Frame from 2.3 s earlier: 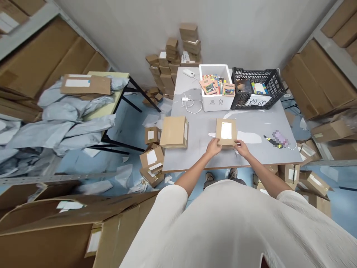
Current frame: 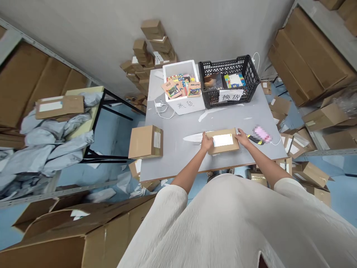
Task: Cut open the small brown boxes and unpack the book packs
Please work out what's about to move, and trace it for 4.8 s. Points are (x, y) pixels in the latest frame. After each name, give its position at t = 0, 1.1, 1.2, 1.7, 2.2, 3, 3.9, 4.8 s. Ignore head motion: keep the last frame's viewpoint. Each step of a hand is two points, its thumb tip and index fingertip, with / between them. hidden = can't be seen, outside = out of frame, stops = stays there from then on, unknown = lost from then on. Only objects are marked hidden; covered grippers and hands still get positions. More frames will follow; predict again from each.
black and yellow utility knife: (255, 140) (255, 140) (255, 140) (253, 138) (250, 138) (253, 127) (224, 136) (227, 135)
right hand: (234, 135)/(236, 129) (237, 138)/(239, 139) (237, 139)/(238, 140) (247, 138)/(247, 140) (253, 141)/(252, 138) (252, 129)/(252, 128) (221, 139)/(220, 136) (226, 137)/(226, 137)

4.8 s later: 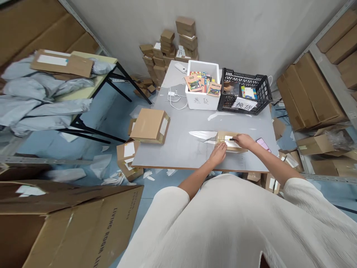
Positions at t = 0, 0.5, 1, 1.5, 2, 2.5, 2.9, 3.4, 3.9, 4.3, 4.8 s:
black and yellow utility knife: (235, 139) (237, 139) (245, 141) (261, 143) (261, 147) (259, 145) (255, 142) (258, 148) (257, 149) (258, 151) (260, 148)
left hand: (224, 153)/(229, 145) (224, 152)/(228, 145) (225, 151)/(228, 145) (228, 150)/(229, 145) (237, 152)/(237, 143) (235, 152)/(237, 143) (235, 152)/(237, 142) (235, 152)/(237, 142) (235, 153)/(237, 143) (236, 153)/(238, 143) (238, 144)/(239, 136)
right hand: (235, 140)/(233, 141) (237, 141)/(235, 141) (247, 142)/(244, 143) (261, 144)/(258, 145) (259, 149)/(257, 149) (256, 146)/(253, 147) (254, 143)/(252, 144) (254, 148)/(254, 152) (254, 149)/(253, 153) (256, 151)/(254, 154) (258, 147)/(257, 148)

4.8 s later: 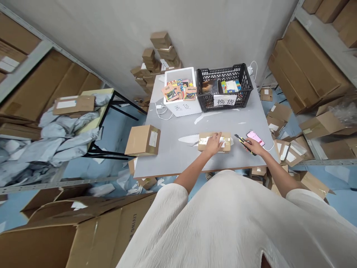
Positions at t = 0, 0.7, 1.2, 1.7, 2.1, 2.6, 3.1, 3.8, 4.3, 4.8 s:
black and yellow utility knife: (244, 143) (238, 147) (238, 147) (237, 145) (237, 144) (234, 137) (223, 135) (231, 134) (234, 140) (237, 142)
left hand: (222, 143)/(222, 134) (221, 140)/(224, 135) (223, 141)/(226, 133) (224, 141)/(225, 133) (223, 141)/(225, 132) (220, 149)/(218, 139) (215, 149)/(211, 139) (221, 140)/(216, 131) (217, 150)/(223, 136) (220, 150)/(223, 141)
right hand: (242, 142)/(243, 144) (240, 149)/(236, 145) (240, 150)/(236, 145) (239, 148)/(236, 143) (238, 147)/(236, 141) (235, 140)/(233, 135) (224, 138)/(223, 135) (230, 137)/(230, 136) (231, 137)/(232, 137) (235, 141)/(237, 144)

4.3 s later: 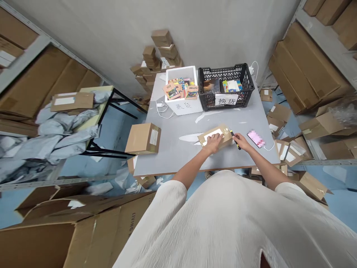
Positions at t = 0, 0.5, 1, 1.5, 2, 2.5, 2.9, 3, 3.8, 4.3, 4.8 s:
black and yellow utility knife: (235, 139) (238, 142) (236, 137) (237, 139) (239, 142) (239, 144) (241, 139) (240, 140) (238, 142) (244, 137) (232, 137)
left hand: (218, 149)/(224, 135) (221, 149)/(224, 140) (221, 149)/(225, 140) (222, 150)/(225, 140) (222, 151)/(226, 141) (223, 150)/(227, 140) (220, 140)/(223, 132) (219, 142)/(223, 132) (221, 140)/(222, 132) (220, 139)/(221, 132) (211, 153)/(206, 139)
right hand: (232, 136)/(233, 137) (237, 140)/(238, 143) (239, 137)/(236, 138) (236, 141)/(238, 142) (239, 145)/(242, 145) (238, 146)/(241, 147) (241, 140)/(240, 141) (240, 141)/(237, 141) (239, 144)/(237, 139) (246, 140)/(245, 134) (231, 140)/(231, 137)

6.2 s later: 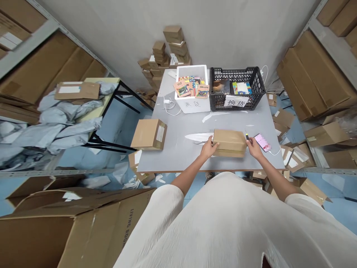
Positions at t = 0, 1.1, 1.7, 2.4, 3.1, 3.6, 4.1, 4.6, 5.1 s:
black and yellow utility knife: (248, 139) (225, 142) (224, 140) (223, 140) (235, 140) (255, 139) (256, 141) (252, 141) (253, 142)
left hand: (217, 143)/(212, 136) (217, 146)/(215, 138) (217, 146)/(216, 138) (217, 147)/(218, 136) (216, 147)/(218, 137) (215, 148)/(220, 138) (236, 152)/(237, 143) stops
right hand: (246, 140)/(247, 139) (225, 142)/(225, 144) (225, 141)/(226, 144) (224, 140)/(226, 143) (235, 141)/(238, 143) (254, 141)/(257, 143) (256, 141)/(257, 144) (253, 142)/(252, 141) (252, 144)/(253, 145)

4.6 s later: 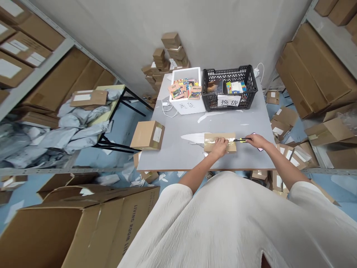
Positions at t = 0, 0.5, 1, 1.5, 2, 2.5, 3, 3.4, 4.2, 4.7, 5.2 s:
small brown cardboard box with white label: (220, 142) (220, 143) (220, 143) (220, 141) (220, 142) (220, 142) (221, 141) (222, 132) (221, 131) (218, 141) (218, 142)
black and yellow utility knife: (244, 141) (244, 141) (248, 150) (246, 146) (243, 144) (243, 138) (227, 132) (235, 132) (240, 135) (237, 144) (242, 143)
left hand: (226, 152)/(228, 143) (226, 152)/(228, 144) (226, 152)/(228, 143) (224, 142)/(228, 134) (226, 140)/(228, 133) (226, 143)/(226, 135) (213, 148)/(210, 139) (220, 139)/(217, 132) (224, 143)/(225, 133) (219, 151)/(224, 141) (225, 152)/(227, 143)
right hand: (244, 142)/(244, 141) (243, 144)/(245, 145) (247, 149)/(248, 153) (246, 147)/(243, 145) (243, 147)/(241, 142) (242, 141)/(242, 138) (226, 135)/(227, 134) (234, 135)/(236, 133) (238, 135)/(239, 137) (234, 140)/(235, 143) (243, 146)/(244, 146)

